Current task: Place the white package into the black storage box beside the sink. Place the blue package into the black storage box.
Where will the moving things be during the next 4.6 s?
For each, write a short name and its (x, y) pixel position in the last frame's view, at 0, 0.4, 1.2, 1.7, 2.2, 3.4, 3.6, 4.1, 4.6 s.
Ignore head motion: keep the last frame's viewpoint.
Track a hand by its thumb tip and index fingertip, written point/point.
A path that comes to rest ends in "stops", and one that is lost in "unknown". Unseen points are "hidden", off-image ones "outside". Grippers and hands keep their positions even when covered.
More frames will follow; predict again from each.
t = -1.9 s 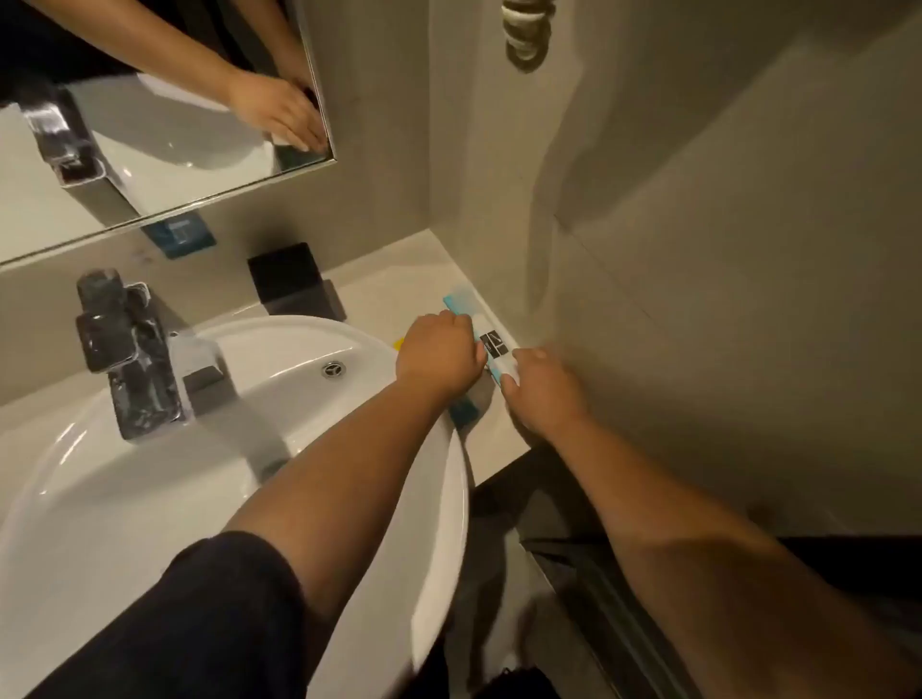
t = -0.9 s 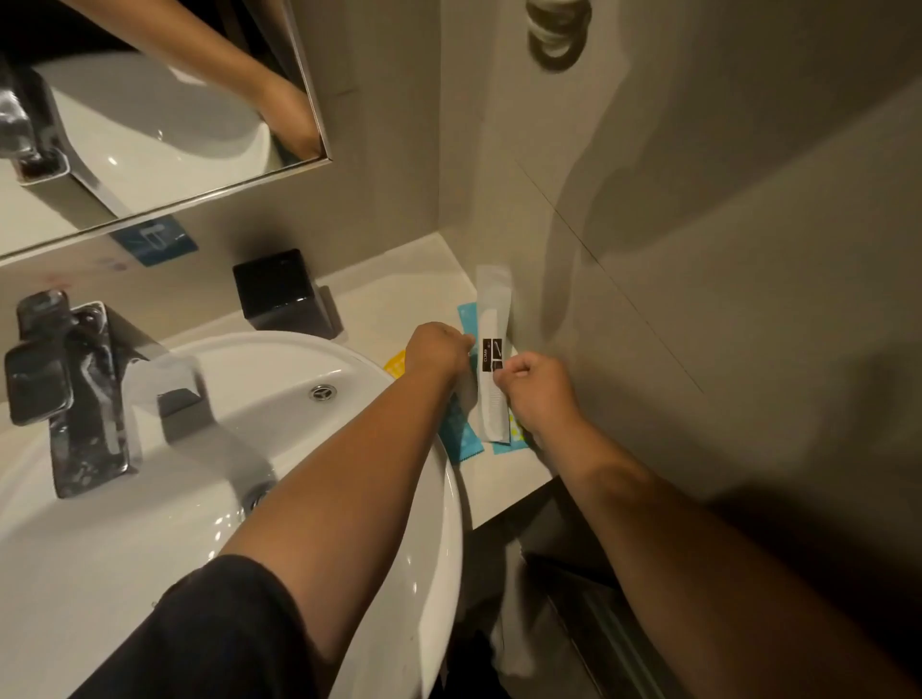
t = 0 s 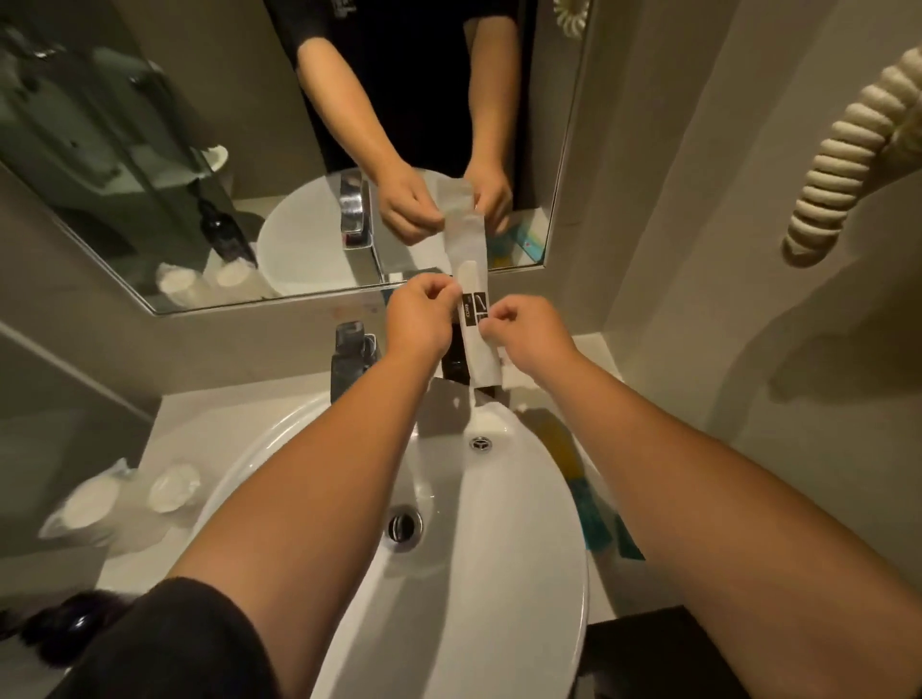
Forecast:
white package with black label: (474, 306) (466, 289) (466, 324) (468, 325) (480, 335) stops
long blue dotted package: (628, 536) (628, 536) (628, 536) (628, 536) (628, 536) (614, 409) (551, 350) (470, 279) (463, 277)
left hand: (456, 285)/(462, 289) (449, 279)/(455, 280) (448, 319)/(458, 322) (450, 321)/(459, 319) (520, 384)/(519, 383) (596, 366)/(602, 374) (533, 310)/(539, 314) (453, 249)/(459, 251) (446, 265)/(452, 266)
right hand: (480, 323)/(480, 327) (473, 311)/(476, 320) (474, 344)/(475, 354) (484, 338)/(484, 318) (591, 409)/(586, 410) (609, 424)/(605, 431) (553, 370)/(553, 380) (480, 296)/(478, 306) (471, 297)/(468, 306)

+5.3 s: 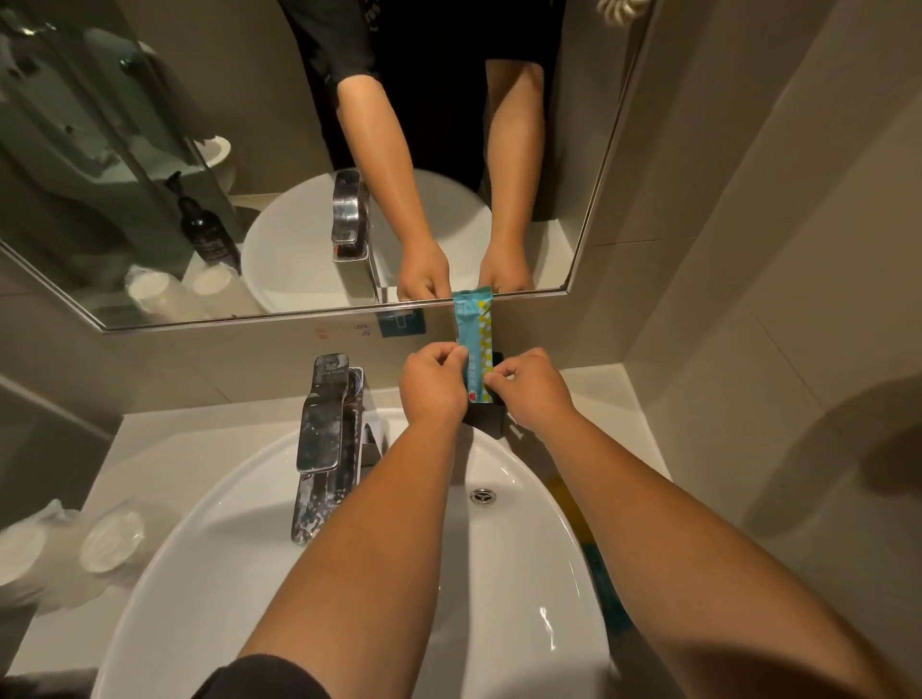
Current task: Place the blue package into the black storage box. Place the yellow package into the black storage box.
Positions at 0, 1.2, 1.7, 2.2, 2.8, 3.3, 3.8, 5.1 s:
small yellow packet: (568, 512) (568, 512) (568, 512) (571, 509) (615, 617) (624, 547) (480, 358) (473, 381)
left hand: (457, 346)/(469, 352) (482, 412)/(472, 403) (487, 470)/(457, 416) (484, 470)/(454, 422) stops
right hand: (488, 373)/(488, 384) (585, 415)/(585, 398) (623, 553)/(625, 550) (577, 505)/(582, 494) (606, 586)/(625, 587) (624, 527)/(625, 523) (487, 339)/(485, 336) (480, 374)/(485, 371)

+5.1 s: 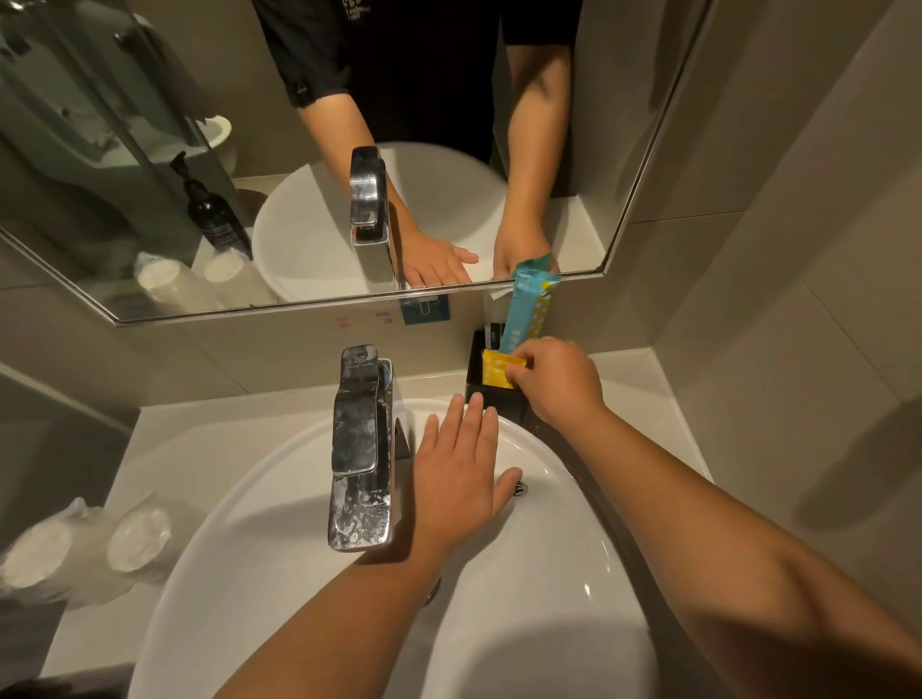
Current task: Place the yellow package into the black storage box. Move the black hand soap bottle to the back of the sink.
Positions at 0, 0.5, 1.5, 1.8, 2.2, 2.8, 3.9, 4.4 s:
left hand: (512, 463)/(484, 416) (511, 463)/(483, 417) (511, 464)/(482, 419) (510, 467)/(477, 422) (488, 604)/(448, 521) outside outside outside
right hand: (507, 361)/(512, 358) (509, 371)/(518, 357) (530, 361)/(534, 361) (535, 396)/(546, 367) (526, 576)/(533, 488) outside/(240, 680) outside outside

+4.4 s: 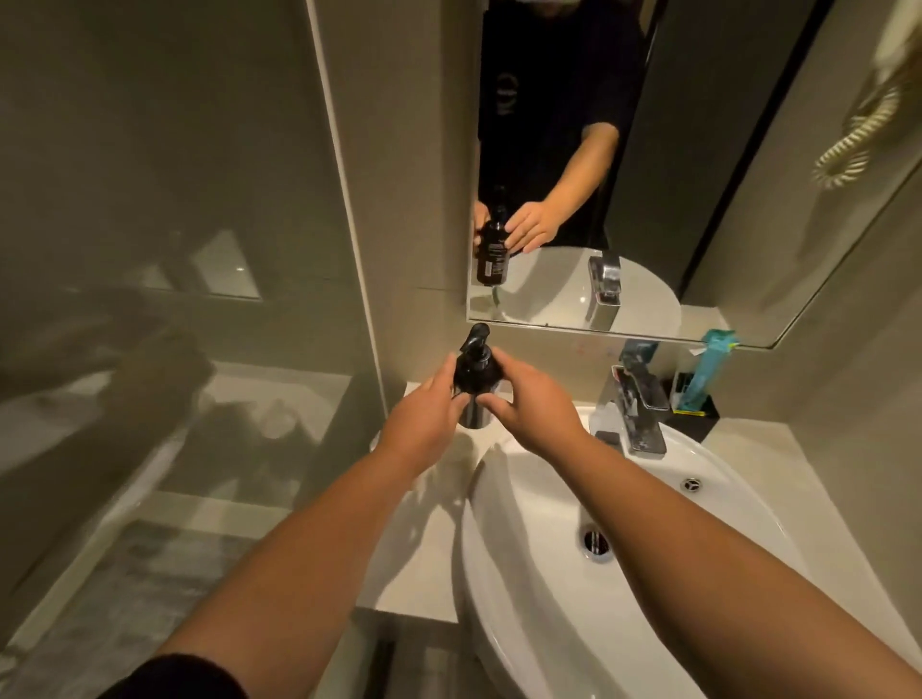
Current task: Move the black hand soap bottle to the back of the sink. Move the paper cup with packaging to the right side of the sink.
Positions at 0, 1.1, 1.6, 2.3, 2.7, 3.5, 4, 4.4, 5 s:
black pump soap bottle: (477, 375) (510, 375) stops
plastic-wrapped paper cup: (457, 452) (457, 452) (457, 452) (457, 452) (457, 454) (470, 412) (583, 493) (749, 534) (796, 421)
left hand: (466, 390)/(456, 345) (500, 381)/(498, 356) (495, 384)/(488, 356) (452, 432)/(446, 404) (448, 471)/(436, 446) (460, 425)/(456, 393) (577, 501)/(575, 461) (744, 540)/(749, 501) (799, 427)/(793, 407)
right hand: (479, 396)/(483, 348) (506, 384)/(520, 359) (509, 388)/(533, 358) (482, 447)/(493, 414) (466, 466)/(466, 428) (463, 425)/(471, 387) (573, 505)/(586, 465) (744, 548)/(764, 510) (799, 435)/(801, 405)

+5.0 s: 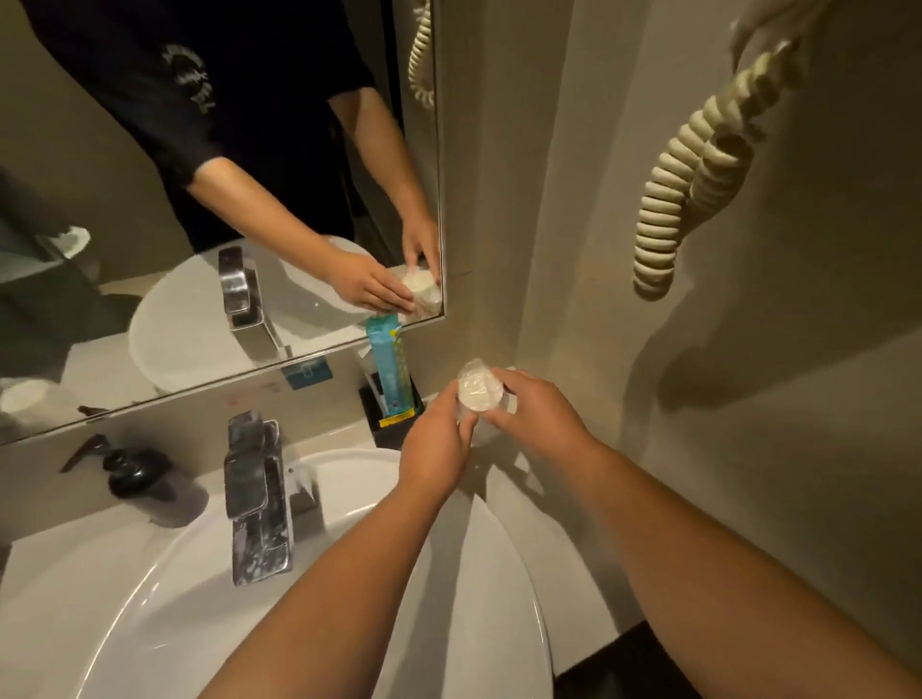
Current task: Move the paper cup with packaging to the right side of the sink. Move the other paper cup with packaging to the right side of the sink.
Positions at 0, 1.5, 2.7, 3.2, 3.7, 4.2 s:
plastic-wrapped paper cup: (480, 395) (456, 387) (450, 395) stops
left hand: (479, 406)/(473, 380) (462, 414)/(443, 383) outside outside outside outside
right hand: (482, 414)/(482, 374) (476, 404)/(479, 367) outside outside outside outside

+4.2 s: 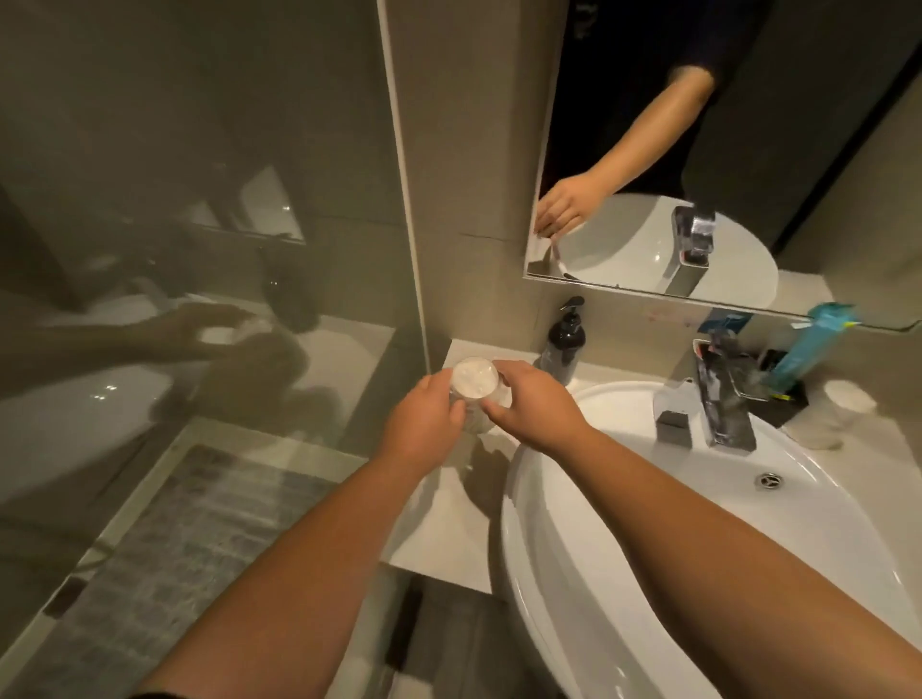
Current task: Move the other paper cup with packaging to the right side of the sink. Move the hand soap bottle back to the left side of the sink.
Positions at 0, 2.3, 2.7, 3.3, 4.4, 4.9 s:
plastic-wrapped paper cup: (475, 389) (903, 422) stops
right hand: (480, 397)/(479, 367) (914, 441)/outside outside (888, 513)/(878, 490) (570, 367)/(579, 348) (569, 352)/(580, 343)

